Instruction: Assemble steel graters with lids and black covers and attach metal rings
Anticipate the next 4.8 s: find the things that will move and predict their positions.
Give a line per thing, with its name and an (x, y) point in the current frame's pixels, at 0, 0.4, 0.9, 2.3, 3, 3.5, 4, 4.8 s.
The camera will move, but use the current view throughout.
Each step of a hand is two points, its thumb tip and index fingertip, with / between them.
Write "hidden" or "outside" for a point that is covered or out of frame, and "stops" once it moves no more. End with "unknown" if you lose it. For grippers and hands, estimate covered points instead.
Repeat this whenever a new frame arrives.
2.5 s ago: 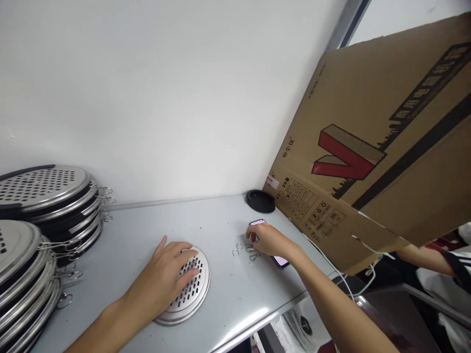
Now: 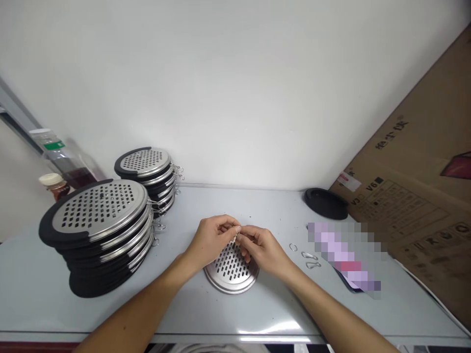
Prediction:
small metal ring hook: (235, 235) (234, 224) (234, 227) (230, 233) (230, 235) (235, 232) (237, 232) (233, 237)
left hand: (240, 229)/(243, 231) (234, 223)/(238, 220) (236, 223)/(237, 219) (242, 241)/(252, 231) (239, 242)/(242, 235) (243, 239)/(242, 230) (237, 236)/(242, 226) (239, 237)/(240, 235)
right hand: (237, 236)/(237, 245) (241, 230)/(240, 240) (238, 234)/(241, 247) (240, 236)/(247, 254) (241, 241)/(238, 251) (247, 242)/(237, 237) (248, 239)/(238, 236) (245, 245)/(239, 235)

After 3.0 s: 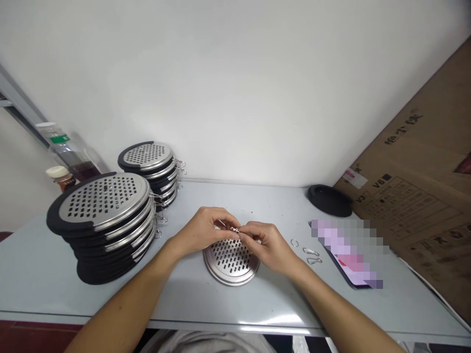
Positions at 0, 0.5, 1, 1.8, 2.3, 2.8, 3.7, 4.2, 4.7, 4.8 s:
round black cover: (330, 200) (330, 200) (330, 200) (330, 200) (330, 200) (330, 200) (330, 200) (327, 195) (307, 196) (304, 195)
left hand: (239, 235)/(243, 229) (243, 233)/(243, 224) (238, 229)/(243, 220) (239, 230)/(241, 228) (238, 231)/(240, 230) (229, 214)/(231, 210) (244, 228)/(246, 228) (238, 227)/(242, 221) stops
right hand: (241, 235)/(238, 244) (247, 236)/(237, 230) (248, 232)/(239, 229) (245, 239)/(239, 228) (247, 238)/(239, 229) (247, 232)/(240, 226) (247, 231)/(235, 216) (329, 198)/(327, 199) (333, 196)/(341, 206) (331, 194)/(342, 204)

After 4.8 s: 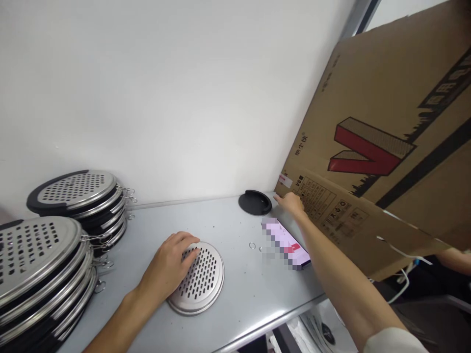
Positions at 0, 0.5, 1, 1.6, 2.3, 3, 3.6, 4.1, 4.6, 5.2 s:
perforated steel grater lid: (196, 277) (196, 276) (180, 267) (185, 281) (183, 281) (192, 281) (191, 280) (189, 282) hidden hidden
round black cover: (255, 202) (245, 209) (229, 242) (208, 273) (207, 274) (200, 279) (198, 279) (196, 281) (180, 296) (187, 294)
left hand: (197, 249)/(200, 242) (192, 324)/(200, 256) (177, 310)/(178, 255) (178, 344)/(182, 264) (165, 321)/(173, 262) (170, 315)/(174, 258) (172, 313)/(173, 254) (172, 314)/(178, 260) (168, 264)/(171, 256) (182, 247)/(186, 241)
right hand: (273, 198)/(282, 204) (253, 199)/(256, 200) (236, 223)/(237, 219) (224, 249)/(224, 262) (233, 280)/(221, 255) (223, 298)/(219, 251) (221, 299)/(218, 251) (214, 311)/(211, 254) unknown

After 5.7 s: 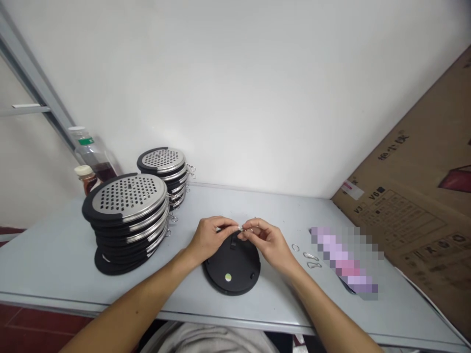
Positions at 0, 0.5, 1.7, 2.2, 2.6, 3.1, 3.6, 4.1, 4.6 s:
round black cover: (232, 263) (232, 263) (232, 263) (232, 263) (232, 263) (230, 262) (235, 268) (238, 257) (241, 257)
small metal ring hook: (244, 230) hidden hidden (244, 228) (248, 231) (247, 226) (246, 220) (247, 209) (250, 208)
metal wire clip: (240, 230) (235, 227) (235, 229) (238, 228) (242, 230) (239, 231) (241, 228) (244, 219) (248, 218)
left hand: (237, 228)/(239, 228) (231, 226)/(236, 225) (229, 232)/(239, 234) (226, 225)/(233, 221) (223, 224)/(222, 233) (222, 235)/(223, 232) (225, 236)/(226, 232) (230, 243)/(240, 229) (227, 232)/(234, 227)
right hand: (245, 232)/(244, 229) (243, 230)/(237, 228) (242, 235)/(234, 237) (248, 235)/(241, 228) (252, 233)/(243, 228) (247, 233)/(241, 232) (246, 217)/(244, 219) (246, 202)/(234, 212) (248, 203)/(236, 217)

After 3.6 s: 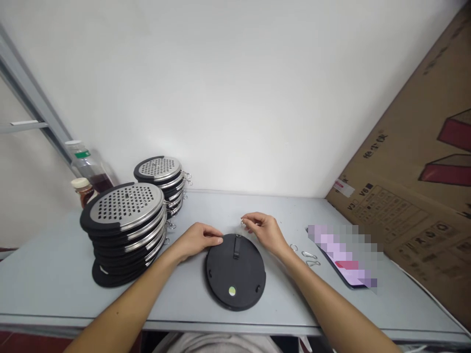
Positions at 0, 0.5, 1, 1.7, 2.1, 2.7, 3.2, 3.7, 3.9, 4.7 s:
round black cover: (235, 271) (236, 258) (239, 258) (240, 252) (247, 259) (248, 271) (246, 264) (232, 238) (233, 236) (256, 269)
small metal ring hook: (244, 223) (243, 211) (246, 210) (250, 210) (252, 212) (245, 216) (246, 214) (251, 207) (254, 207) (243, 217)
metal wire clip: (239, 230) (240, 221) (243, 220) (247, 217) (250, 222) (245, 228) (246, 225) (247, 213) (249, 213) (245, 224)
left hand: (223, 240)/(224, 236) (227, 245)/(237, 231) (225, 235)/(232, 230) (197, 199)/(223, 207) (199, 200)/(224, 207) (200, 201)/(225, 208) (193, 198)/(222, 205) (222, 227)/(228, 215) (222, 229)/(224, 211) (237, 237)/(244, 233)
right hand: (243, 219)/(241, 221) (241, 204)/(231, 214) (244, 205)/(233, 219) (249, 204)/(240, 209) (250, 208)/(247, 210) (242, 212)/(239, 212) (241, 209)/(240, 205) (252, 200)/(248, 205) (256, 198)/(251, 206) (243, 212)/(234, 210)

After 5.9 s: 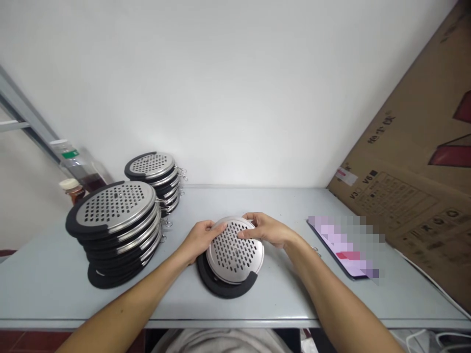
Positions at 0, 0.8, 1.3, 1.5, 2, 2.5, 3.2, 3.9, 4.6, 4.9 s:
perforated steel grater lid: (235, 250) (238, 210) (251, 213) (249, 214) (250, 205) (267, 195) (242, 206) (238, 204) (240, 197) (240, 197)
round black cover: (229, 263) (227, 273) stops
beige metal base tray: hidden hidden (241, 214) (237, 217) (204, 197) (207, 210) (205, 223) stops
thin perforated metal insert: hidden hidden hidden hidden (243, 204) (263, 194) (234, 209) (215, 193) (207, 194) (207, 194)
left hand: (226, 224)/(222, 233) (213, 203)/(225, 200) (251, 227)/(242, 193) (248, 230)/(240, 195) (189, 184)/(206, 185) (197, 205)/(195, 199) (242, 224)/(238, 206) (208, 192)/(211, 196) (207, 204)/(205, 195) (214, 224)/(216, 208)
right hand: (239, 234)/(239, 225) (248, 201)/(243, 192) (256, 196)/(234, 195) (251, 205)/(237, 196) (270, 189)/(246, 191) (278, 192)/(273, 187) (248, 201)/(241, 200) (251, 200)/(247, 202) (251, 212)/(251, 214) (239, 241)/(242, 237)

